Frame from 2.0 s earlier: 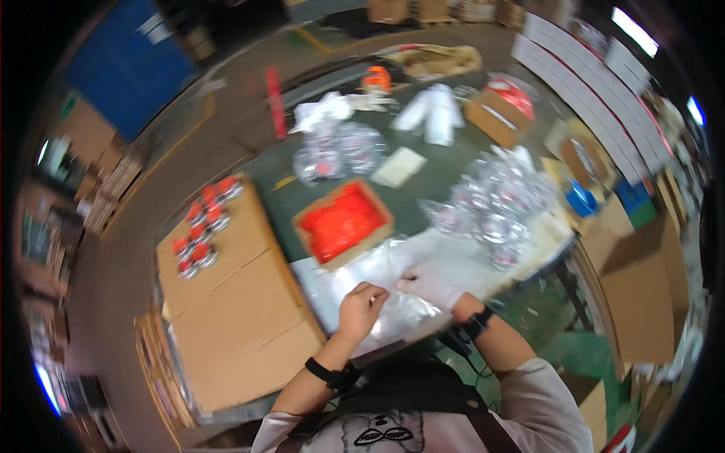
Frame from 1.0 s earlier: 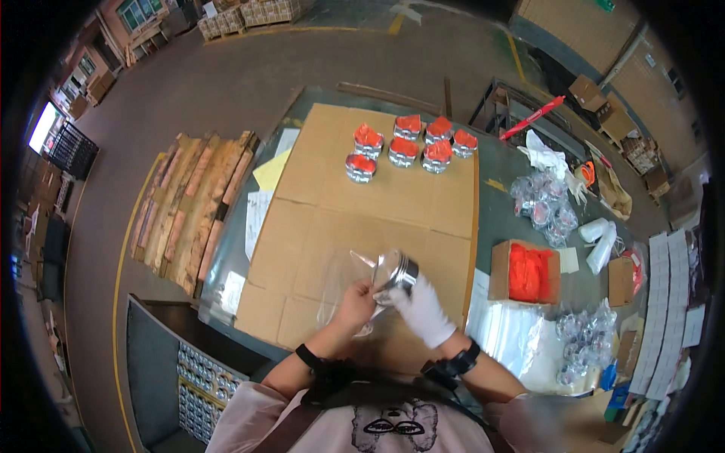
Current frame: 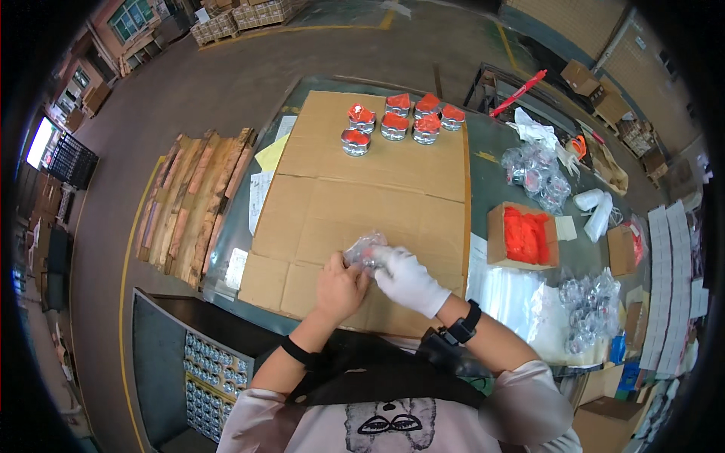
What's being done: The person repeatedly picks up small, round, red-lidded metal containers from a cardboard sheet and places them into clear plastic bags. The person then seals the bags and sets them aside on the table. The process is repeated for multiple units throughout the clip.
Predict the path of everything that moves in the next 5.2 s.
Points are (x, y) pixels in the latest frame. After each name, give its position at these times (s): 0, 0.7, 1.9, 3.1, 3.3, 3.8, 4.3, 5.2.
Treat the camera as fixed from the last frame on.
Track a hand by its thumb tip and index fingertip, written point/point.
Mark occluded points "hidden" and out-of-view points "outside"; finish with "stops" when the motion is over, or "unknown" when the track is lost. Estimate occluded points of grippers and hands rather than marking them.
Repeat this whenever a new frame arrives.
round metal container with red top: (367, 255) (518, 291) hidden hidden hidden hidden hidden hidden
round metal container with red top: (426, 130) (426, 130) (426, 130) (390, 232) (377, 253) (375, 257) (490, 291) hidden
clear plastic bag: (366, 251) (491, 279) hidden hidden hidden hidden hidden hidden
clear plastic bag: hidden hidden (475, 244) (377, 237) (370, 250) (372, 253) (500, 291) hidden
left hand: (364, 277)/(360, 267) (462, 260)/(460, 249) (436, 256)/(438, 257) (410, 255)/(414, 240) (349, 230)/(360, 227) (371, 279)/(366, 266) (467, 273)/(468, 258) (510, 288)/(508, 283)
right hand: (371, 270)/(367, 263) (495, 298)/(491, 285) (456, 263)/(452, 261) (389, 225)/(378, 230) (387, 274)/(387, 230) (389, 264)/(378, 255) (504, 300)/(491, 301) (529, 294)/(526, 299)

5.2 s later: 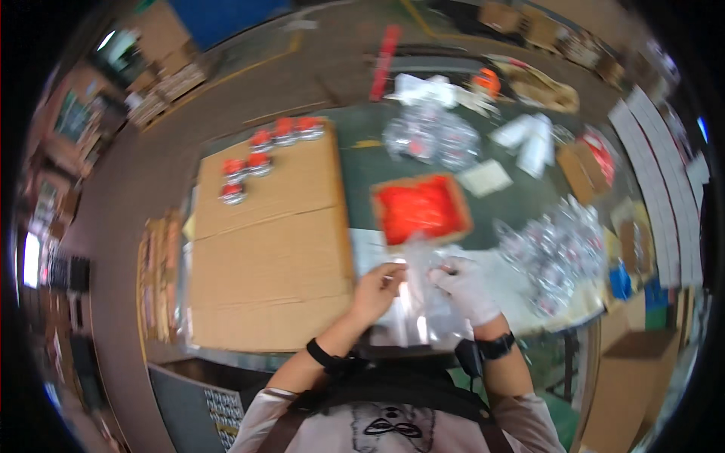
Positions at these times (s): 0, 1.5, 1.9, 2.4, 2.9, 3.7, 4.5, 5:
round metal container with red top: (258, 164) (251, 278) (272, 283) (265, 286) (582, 219) hidden hidden hidden
round metal container with red top: (232, 194) (232, 194) (232, 194) (232, 194) (232, 194) (232, 194) (232, 194) (237, 251)
clear plastic bag: (419, 277) (244, 281) (265, 282) (263, 285) (587, 215) hidden hidden hidden
clear plastic bag: hidden hidden hidden hidden hidden (388, 256) (181, 266) (241, 282)
left hand: (404, 276)/(405, 269) (226, 275)/(234, 273) (272, 296)/(267, 292) (259, 289)/(257, 276) (443, 291)/(435, 288) (373, 283)/(373, 272) (176, 282)/(176, 278) (266, 277)/(271, 274)
right hand: (426, 276)/(429, 280) (246, 295)/(247, 276) (269, 288)/(264, 280) (275, 293)/(279, 290) (586, 222)/(589, 223) (357, 264)/(365, 271) (225, 227)/(230, 225) (239, 259)/(239, 244)

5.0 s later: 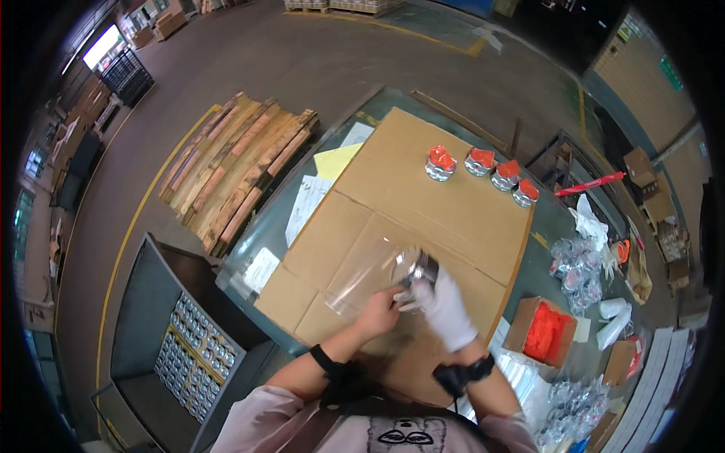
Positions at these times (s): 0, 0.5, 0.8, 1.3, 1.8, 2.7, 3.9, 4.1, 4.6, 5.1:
round metal container with red top: (418, 270) (411, 300) (424, 329) (406, 312) (532, 401) hidden hidden hidden hidden hidden
clear plastic bag: (365, 277) (412, 291) (424, 322) (405, 309) (531, 398) hidden hidden hidden hidden hidden
stack of clear plastic bags: (519, 383) (519, 383) (519, 383) (519, 383) (519, 383) (519, 383) (519, 383) (504, 397) (498, 394) (496, 394)
left hand: (402, 297)/(406, 295) (409, 325)/(416, 317) (420, 328)/(418, 320) (399, 333)/(401, 317) (473, 369)/(474, 357) (519, 424)/(556, 388) (536, 381)/(532, 375) (500, 384)/(516, 362) (491, 389)/(502, 353) (493, 375)/(507, 351)
right hand: (415, 280)/(418, 258) (414, 306)/(404, 295) (425, 329)/(430, 314) (400, 317)/(403, 317) (526, 412)/(525, 400) (544, 441)/(573, 441) (554, 432)/(559, 430) (523, 419)/(520, 415) (514, 398)/(514, 393) (512, 401)/(514, 396)

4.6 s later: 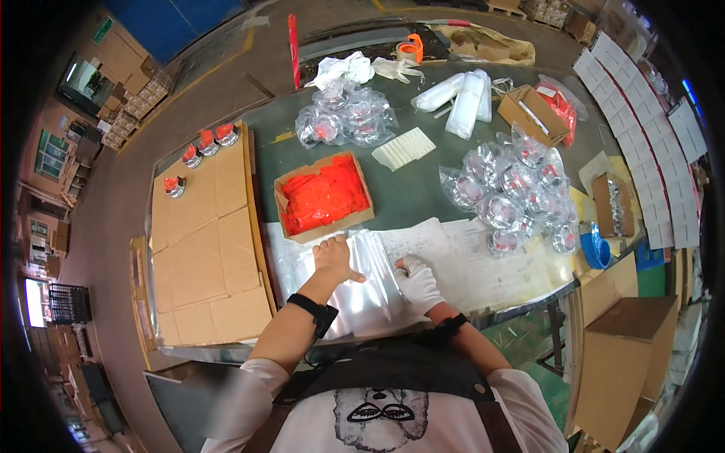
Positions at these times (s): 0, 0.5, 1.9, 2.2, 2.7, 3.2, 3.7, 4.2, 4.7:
clear plastic bag: hidden hidden hidden hidden hidden hidden hidden (331, 288) (284, 283)
stack of clear plastic bags: (357, 283) (351, 286) (375, 286) (379, 303) (359, 297) (368, 299) (336, 279) (313, 269) (313, 269)
left hand: (360, 282)/(340, 244) (344, 269)/(335, 240) (372, 280)/(370, 278) (380, 282)/(375, 281) (362, 284)/(361, 274) (365, 283)/(371, 278) (351, 249)/(336, 228) (333, 299)/(335, 281) (282, 292)/(286, 287)
right hand: (400, 271)/(400, 265) (396, 276)/(400, 268) (355, 269)/(364, 264) (367, 253)/(373, 263) (328, 294)/(345, 288) (379, 236)/(378, 248) (374, 305)/(378, 297) (331, 289)/(339, 290) (281, 297)/(292, 294)

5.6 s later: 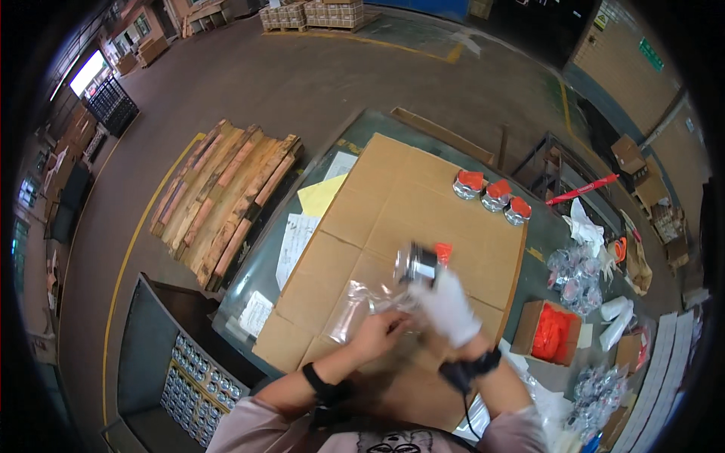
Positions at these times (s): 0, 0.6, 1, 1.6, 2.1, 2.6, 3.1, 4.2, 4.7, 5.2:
round metal container with red top: (417, 265) (392, 351) (381, 382) (385, 387) (380, 384) (378, 365) (379, 363) hidden hidden hidden
clear plastic bag: (362, 308) (391, 350) (383, 382) (391, 378) (380, 385) (378, 358) (377, 356) hidden hidden hidden
clear plastic bag: hidden hidden hidden hidden hidden hidden hidden (493, 396) (526, 373) (344, 287)
small red packet: (443, 253) (443, 253) (432, 258) (409, 309) (380, 365) hidden hidden hidden hidden hidden
left hand: (401, 320)/(404, 315) (375, 335)/(384, 331) (363, 361)/(370, 355) (382, 375)/(386, 364) (365, 364)/(375, 361) (379, 386)/(374, 374) (371, 379)/(373, 362) (497, 403)/(490, 399) (494, 395)/(497, 386) (365, 317)/(363, 311)
right hand: (410, 281)/(411, 268) (409, 341)/(400, 332) (429, 268)/(437, 262) (381, 359)/(387, 354) (414, 382)/(415, 370) (382, 361)/(390, 353) (378, 365)/(381, 360) (563, 424)/(562, 420) (496, 393)/(500, 388) (515, 208)/(514, 212)

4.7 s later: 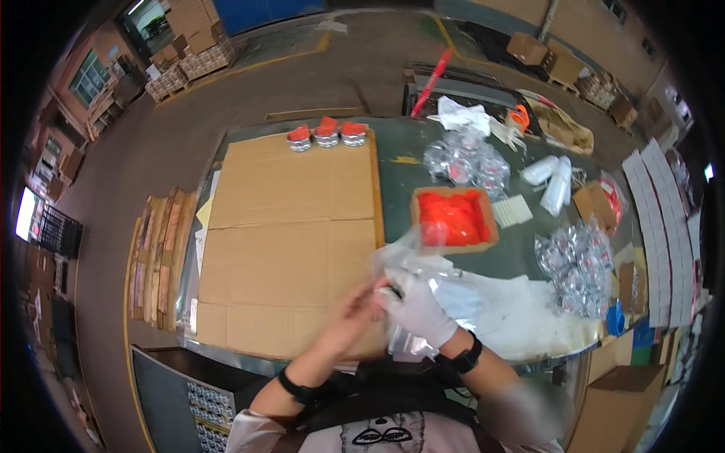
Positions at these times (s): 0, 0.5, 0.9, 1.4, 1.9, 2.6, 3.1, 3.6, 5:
round metal container with red top: (353, 134) (359, 134) (290, 264) (265, 287) (288, 310) (490, 314) (600, 306) hidden hidden
round metal container with red top: (326, 133) (326, 133) (326, 133) (326, 133) (326, 133) (326, 133) (326, 133) (326, 133) (310, 263)
clear plastic bag: (406, 260) (217, 254) (281, 301) (268, 279) (293, 302) (486, 312) (599, 305) hidden hidden
clear plastic bag: hidden hidden hidden hidden hidden hidden (431, 303) (435, 295) (294, 273)
left hand: (374, 295)/(384, 287) (239, 270)/(235, 266) (300, 277)/(311, 280) (281, 307)/(283, 299) (304, 329)/(297, 319) (379, 315)/(384, 308) (445, 312)/(430, 302) (418, 301)/(412, 283) (319, 284)/(321, 268)
right hand: (377, 293)/(382, 287) (360, 134)/(363, 138) (293, 285)/(295, 267) (273, 283)/(272, 279) (304, 323)/(293, 305) (491, 320)/(486, 312) (596, 301)/(601, 297) (444, 302)/(446, 305) (296, 274)/(296, 265)

